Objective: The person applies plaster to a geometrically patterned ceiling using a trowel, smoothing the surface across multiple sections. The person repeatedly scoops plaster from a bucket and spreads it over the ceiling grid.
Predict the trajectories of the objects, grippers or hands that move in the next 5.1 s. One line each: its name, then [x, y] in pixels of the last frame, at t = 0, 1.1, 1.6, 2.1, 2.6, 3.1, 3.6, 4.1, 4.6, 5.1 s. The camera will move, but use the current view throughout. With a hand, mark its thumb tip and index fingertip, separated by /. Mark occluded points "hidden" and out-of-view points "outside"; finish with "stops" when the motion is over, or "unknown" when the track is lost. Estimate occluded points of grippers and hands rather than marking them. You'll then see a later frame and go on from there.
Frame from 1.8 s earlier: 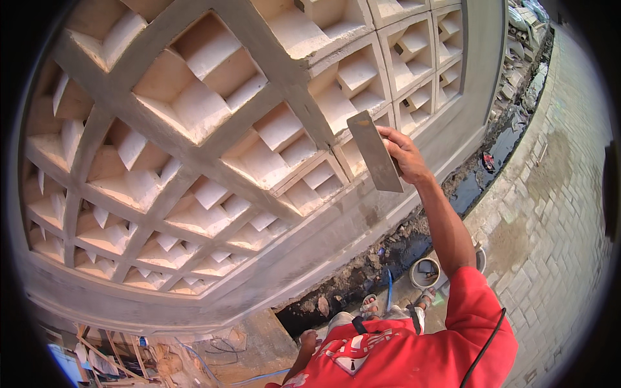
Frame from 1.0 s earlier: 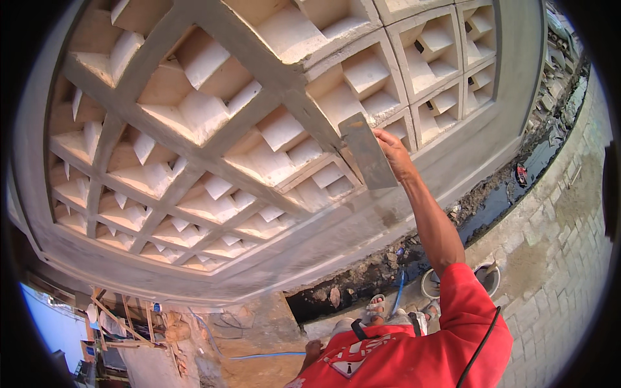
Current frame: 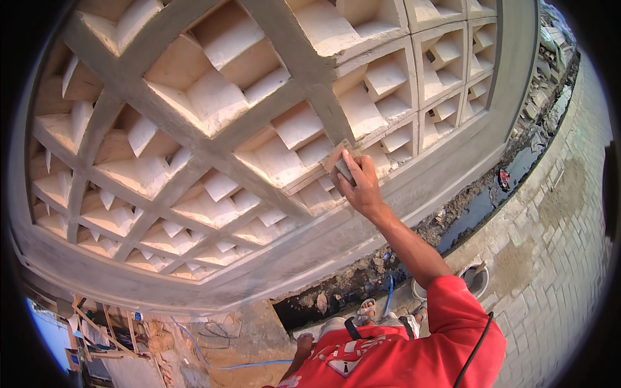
rectangular metal plastering trowel: [342, 167] [353, 144] [350, 120] [338, 107] [410, 228] [435, 297] [427, 281] [426, 293] [365, 203] [322, 131]
left hand: [311, 335]/[311, 333] [308, 325]/[308, 325] [311, 323]/[311, 327] [311, 321]/[312, 324] [317, 319]/[317, 318] [349, 323]/[348, 321] [368, 338]/[361, 333] [360, 333]/[352, 328] [323, 307]/[318, 300] [298, 319]/[295, 317]
right hand: [343, 176]/[344, 151] [355, 155]/[349, 130] [354, 131]/[347, 101] [344, 117]/[334, 86] [416, 218]/[414, 208] [440, 294]/[439, 292] [423, 286]/[426, 289] [432, 293]/[431, 290] [366, 212]/[384, 184] [325, 136]/[347, 111]

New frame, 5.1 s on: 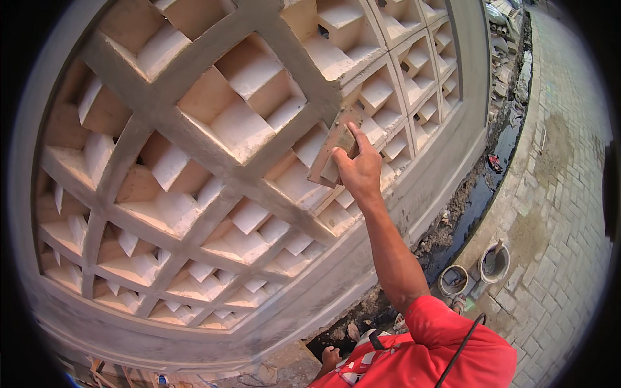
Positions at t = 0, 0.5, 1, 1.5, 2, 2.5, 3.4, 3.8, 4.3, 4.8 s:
rectangular metal plastering trowel: [336, 147] [313, 137] [328, 137] [371, 92] [343, 48] [331, 54] [323, 50] [315, 41] [329, 40] [316, 27]
left hand: [338, 348]/[334, 347] [336, 348]/[333, 347] [341, 320]/[337, 317] [386, 344]/[383, 346] [417, 334]/[414, 334] [419, 333]/[414, 333] [419, 332]/[420, 332] [416, 333]/[415, 333] [414, 332]/[411, 331] [411, 341]/[411, 343]
right hand: [341, 151]/[353, 127] [319, 139]/[335, 119] [335, 145]/[338, 102] [387, 99]/[359, 109] [357, 55]/[338, 72] [346, 60]/[329, 78] [341, 50]/[322, 69] [337, 41]/[317, 60] [339, 53]/[322, 66] [343, 32]/[301, 28]

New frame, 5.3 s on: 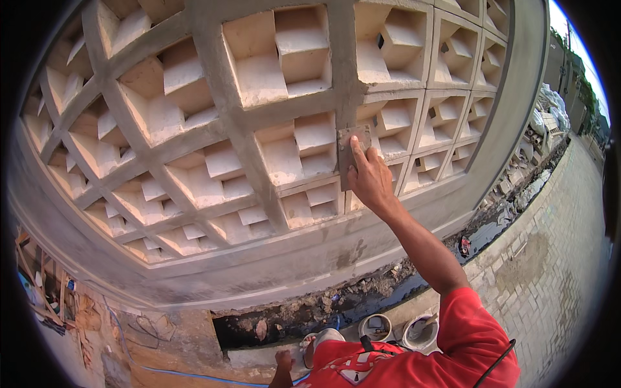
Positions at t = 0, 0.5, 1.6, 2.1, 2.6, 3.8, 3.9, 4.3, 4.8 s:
rectangular metal plastering trowel: [354, 155] [349, 148] [355, 202] [344, 182] [347, 181] [341, 152] [345, 150] [363, 175] [383, 158]
left hand: [293, 363]/[288, 356] [293, 360]/[288, 354] [315, 381]/[309, 376] [297, 370]/[292, 369] [310, 382]/[300, 376] [306, 378]/[297, 373] [306, 377]/[296, 372] [301, 377]/[294, 372] outside/[301, 383]
right hand: [357, 166]/[357, 134] [349, 163]/[349, 130] [364, 194]/[358, 182] [357, 179]/[357, 164] [360, 174]/[361, 159] [357, 148]/[357, 135] [358, 148]/[359, 135] [378, 169]/[374, 151] [394, 148]/[384, 139]

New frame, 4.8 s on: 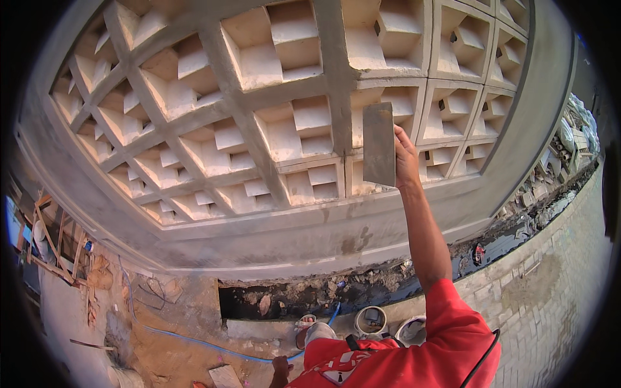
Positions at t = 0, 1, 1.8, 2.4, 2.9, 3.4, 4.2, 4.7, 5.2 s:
rectangular metal plastering trowel: [379, 145] [382, 140] [336, 125] [344, 153] [348, 147] [351, 133] [355, 62] [348, 70] [365, 89]
left hand: [293, 369]/[285, 361] [298, 375]/[291, 369] [294, 368]/[288, 362] [293, 365]/[288, 359] [298, 365]/[290, 359] [300, 361]/[292, 355] [301, 358]/[297, 353] [306, 351]/[303, 348] [305, 341]/[302, 338]
right hand: [391, 135]/[383, 126] [392, 130]/[382, 117] [335, 135]/[341, 106] [344, 153]/[350, 125] [344, 145]/[345, 119] [347, 135]/[348, 106] [350, 63]/[353, 31] [355, 75]/[355, 40] [366, 89]/[361, 56]

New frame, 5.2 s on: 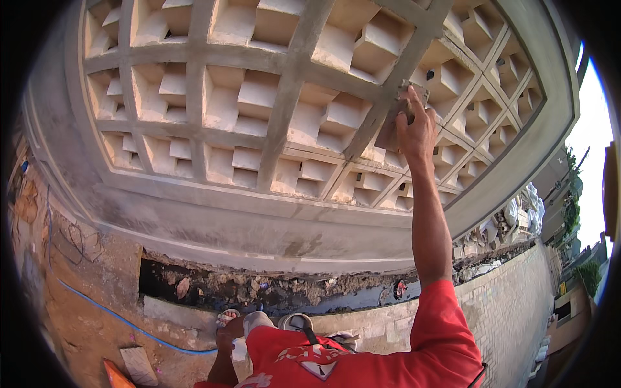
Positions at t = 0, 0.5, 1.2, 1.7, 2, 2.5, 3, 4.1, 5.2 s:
rectangular metal plastering trowel: [401, 115] [401, 113] [368, 164] [349, 183] [369, 140] [357, 193] [362, 163] [360, 163] [343, 169]
left hand: [232, 337]/[229, 333] [232, 337]/[231, 334] [232, 338]/[232, 336] [234, 350]/[230, 343] [225, 353]/[222, 349] [228, 348]/[223, 346] [227, 333]/[228, 332] [229, 339]/[228, 339] [226, 343]/[223, 343]
right hand: [403, 116]/[411, 89] [406, 108]/[411, 84] [371, 160]/[377, 137] [351, 183]/[357, 162] [367, 150]/[377, 126] [369, 184]/[369, 167] [366, 147]/[367, 145] [362, 146]/[362, 145] [345, 149]/[342, 149]

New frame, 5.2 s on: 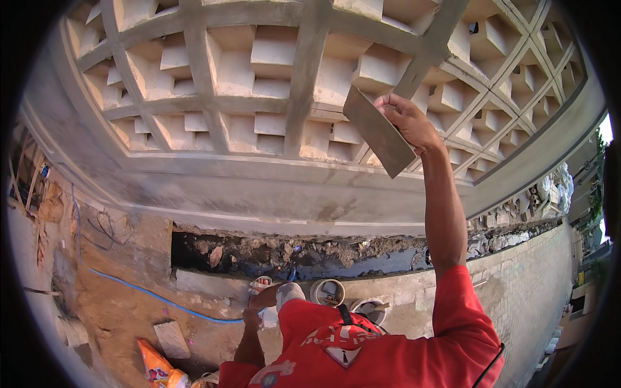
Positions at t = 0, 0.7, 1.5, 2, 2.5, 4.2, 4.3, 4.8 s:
rectangular metal plastering trowel: [378, 131] [386, 112] [382, 121] [420, 121] [412, 118] [361, 309] [356, 311] [318, 297]
left hand: [258, 313]/[255, 313] [255, 319]/[251, 314] [253, 311]/[250, 307] [255, 323]/[250, 315] [258, 304]/[257, 306] [273, 314]/[269, 309] [272, 315]/[269, 308] [268, 314]/[265, 305]
right hand: [379, 108]/[376, 108] [383, 117]/[400, 94] [380, 123]/[397, 101] [425, 114]/[429, 92] [416, 114]/[420, 93] [368, 305]/[362, 302] [363, 307]/[358, 305] [320, 296]/[321, 297]

